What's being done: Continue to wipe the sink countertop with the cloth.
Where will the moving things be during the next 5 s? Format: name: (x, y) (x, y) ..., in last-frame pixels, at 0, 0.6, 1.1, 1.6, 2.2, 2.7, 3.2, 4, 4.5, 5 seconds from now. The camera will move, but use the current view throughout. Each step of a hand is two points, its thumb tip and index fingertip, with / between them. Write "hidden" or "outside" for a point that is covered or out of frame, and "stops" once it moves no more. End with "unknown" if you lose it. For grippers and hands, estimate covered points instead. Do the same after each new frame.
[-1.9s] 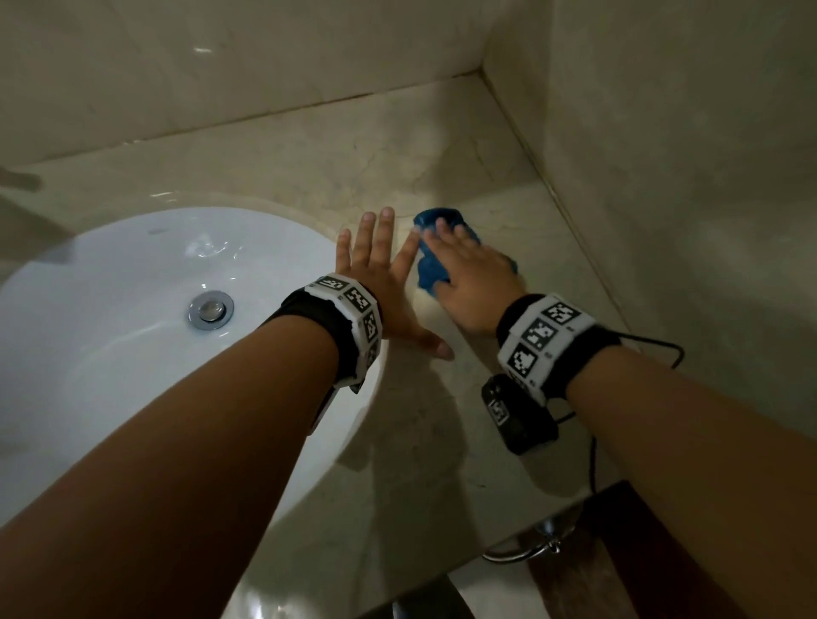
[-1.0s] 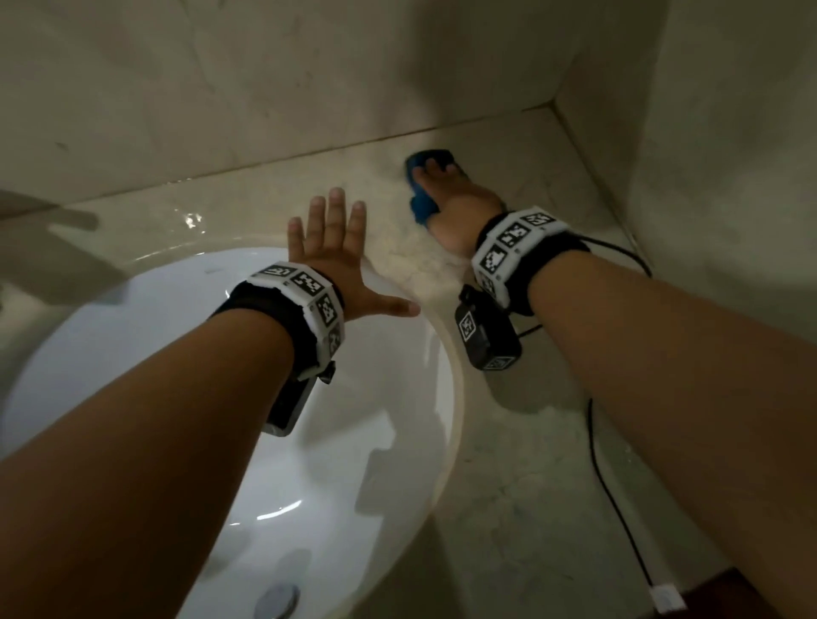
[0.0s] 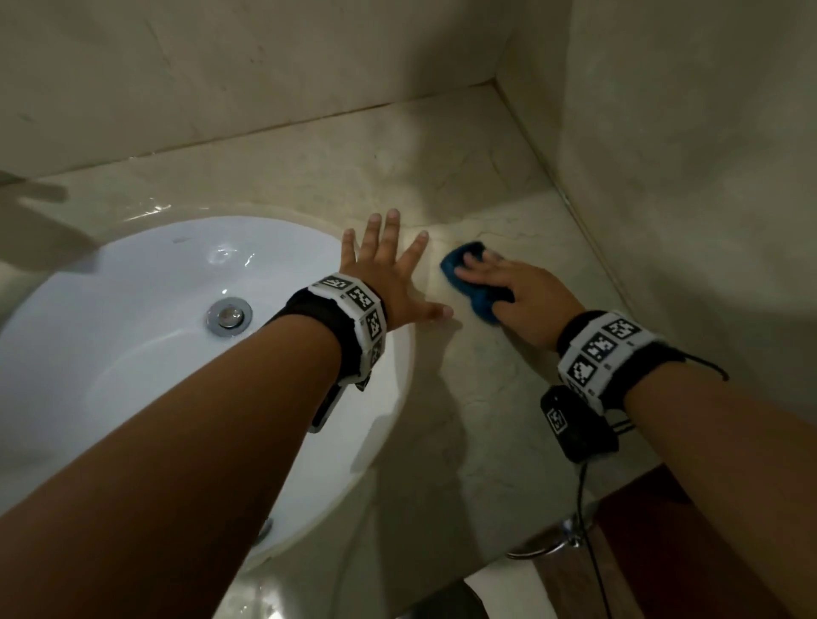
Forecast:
blue cloth: (475, 278) (494, 259) (498, 264) (551, 266) (543, 320) (563, 357) (528, 366) (526, 384) (596, 328) (512, 414)
left hand: (450, 309)/(422, 229) (457, 343)/(421, 226) (462, 344)/(423, 227) (471, 343)/(434, 263) (509, 401)/(465, 293) (506, 409)/(463, 299) (504, 433)/(459, 319) (506, 437)/(457, 323) (505, 529)/(438, 401) (503, 541)/(437, 408)
right hand: (496, 303)/(458, 265) (487, 292)/(484, 241) (488, 296)/(493, 247) (544, 300)/(544, 252) (545, 357)/(538, 300) (556, 391)/(554, 335) (528, 403)/(517, 341) (511, 423)/(518, 359) (582, 353)/(593, 306) (526, 445)/(499, 386)

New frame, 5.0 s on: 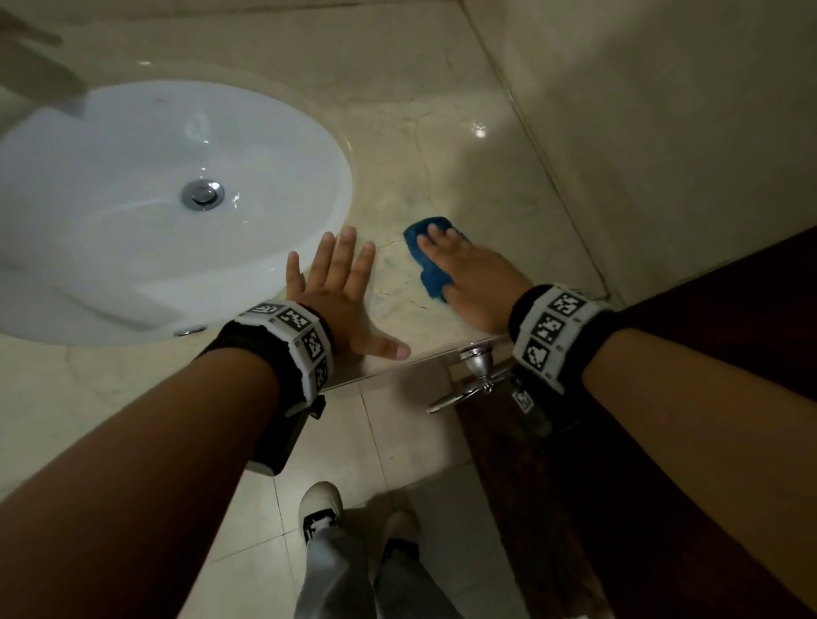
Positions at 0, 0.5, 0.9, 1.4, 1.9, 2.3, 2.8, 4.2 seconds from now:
blue cloth: (434, 254) (395, 247) (402, 213) (471, 219) (512, 207) (519, 198) (421, 289) (359, 302)
left hand: (412, 350)/(366, 240) (411, 353)/(366, 240) (410, 351)/(368, 239) (408, 354)/(371, 240) (409, 353)/(373, 240) (410, 354)/(371, 240) (411, 351)/(371, 240) (365, 375)/(307, 263)
right hand: (443, 280)/(425, 230) (399, 279)/(382, 226) (399, 243)/(391, 194) (457, 247)/(466, 202) (504, 232)/(511, 189) (512, 221)/(520, 182) (424, 318)/(406, 261) (367, 331)/(344, 274)

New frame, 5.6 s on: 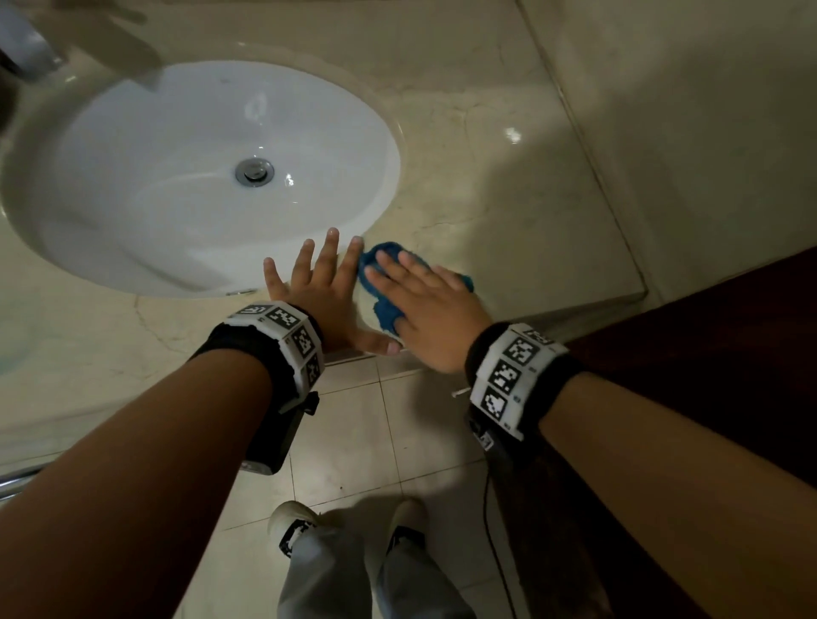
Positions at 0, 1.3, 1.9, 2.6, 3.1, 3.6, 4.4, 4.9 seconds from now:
blue cloth: (391, 283) (567, 207) (454, 179) (398, 265) (509, 190) (503, 239) (234, 320) (307, 287)
left hand: (405, 345)/(355, 236) (404, 347)/(357, 236) (404, 346)/(357, 234) (404, 346)/(356, 236) (404, 347)/(357, 237) (404, 348)/(355, 239) (247, 369)/(214, 280) (252, 377)/(217, 278)
right hand: (394, 314)/(370, 258) (549, 228)/(568, 192) (446, 207)/(446, 159) (398, 298)/(381, 241) (521, 218)/(510, 170) (490, 265)/(496, 216) (219, 352)/(213, 282) (284, 315)/(299, 253)

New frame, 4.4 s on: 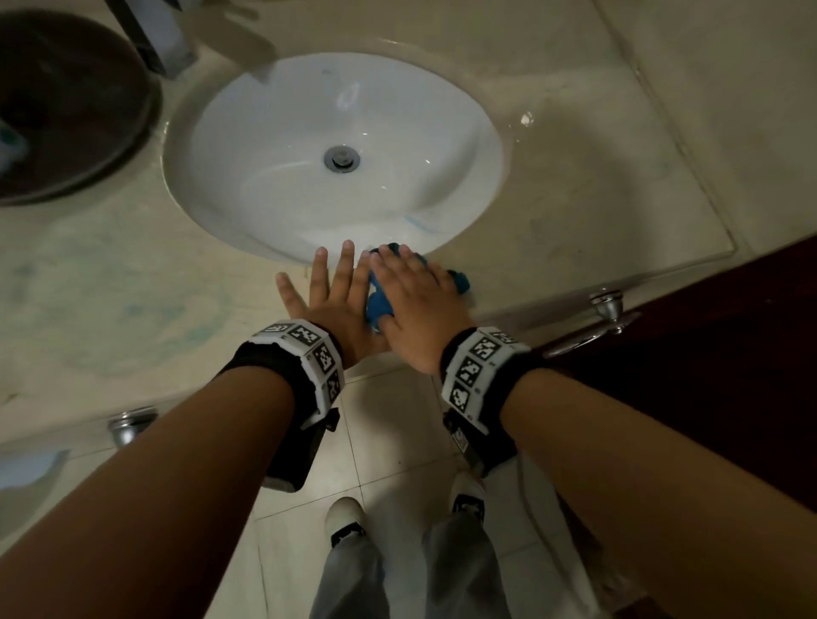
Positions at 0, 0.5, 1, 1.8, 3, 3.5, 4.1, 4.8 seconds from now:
blue cloth: (393, 286) (448, 255) (513, 227) (463, 263) (569, 218) (400, 291) (289, 295) (201, 277)
left hand: (407, 329)/(366, 252) (415, 335)/(369, 251) (413, 337)/(368, 251) (411, 345)/(370, 251) (411, 348)/(369, 250) (326, 343)/(279, 263) (208, 365)/(146, 288) (210, 365)/(146, 286)
right hand: (382, 315)/(373, 253) (429, 282)/(438, 225) (499, 250)/(503, 202) (452, 294)/(446, 235) (550, 236)/(565, 194) (379, 323)/(386, 262) (269, 332)/(269, 269) (195, 317)/(177, 258)

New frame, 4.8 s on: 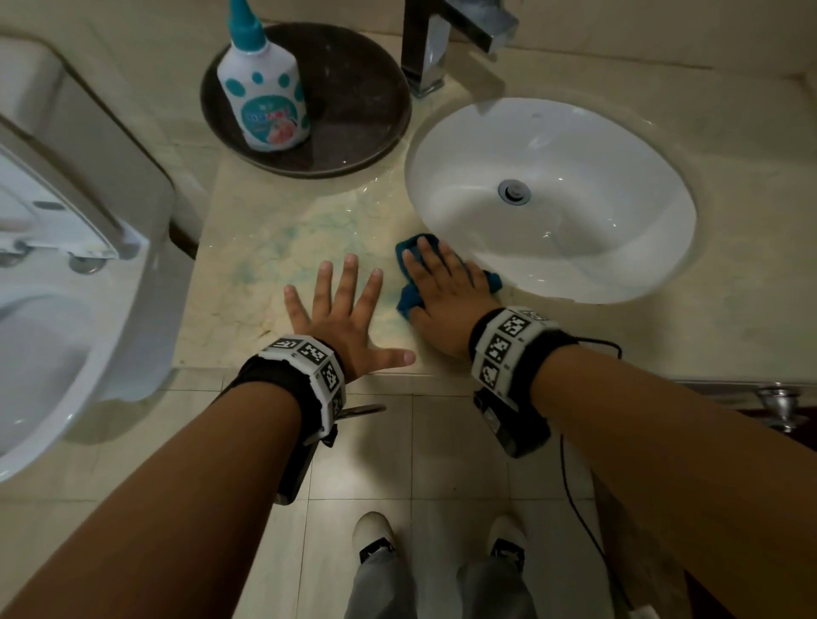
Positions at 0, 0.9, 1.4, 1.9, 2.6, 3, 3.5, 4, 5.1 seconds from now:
blue cloth: (425, 273) (431, 308) (418, 270) (292, 304) (419, 244) (294, 307) (355, 223) (289, 254) (388, 203)
left hand: (418, 352)/(376, 269) (416, 353)/(376, 269) (410, 358)/(378, 270) (304, 349)/(255, 254) (307, 353)/(259, 252) (301, 350)/(259, 252) (307, 355)/(258, 251) stops
right hand: (412, 307)/(408, 252) (428, 342)/(414, 284) (428, 288)/(405, 247) (290, 327)/(256, 288) (419, 266)/(410, 215) (292, 341)/(256, 294) (348, 248)/(334, 202) (289, 280)/(261, 234) (383, 224)/(376, 181)

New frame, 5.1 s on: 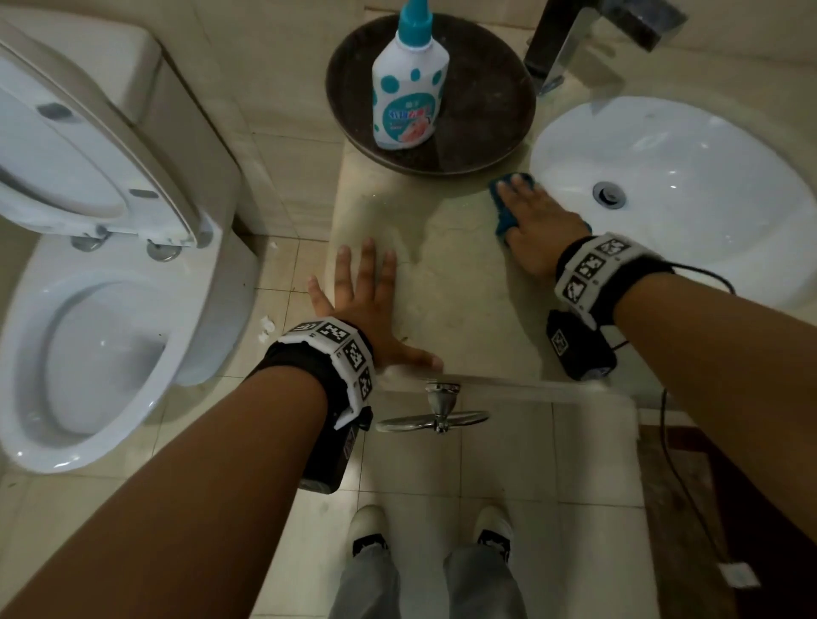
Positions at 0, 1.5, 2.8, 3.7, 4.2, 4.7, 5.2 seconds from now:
blue cloth: (514, 207) (556, 301) (630, 323) (541, 316) (629, 322) (604, 333) (691, 330)
left hand: (443, 364)/(388, 250) (461, 363)/(426, 269) (536, 362)/(500, 263) (525, 374)/(501, 265) (525, 381)/(502, 265) (528, 382)/(501, 264) (576, 377)/(538, 270)
right hand: (509, 229)/(501, 183) (522, 320)/(538, 267) (596, 341)/(622, 289) (514, 349)/(519, 286) (590, 338)/(619, 287) (582, 353)/(599, 295) (675, 345)/(690, 296)

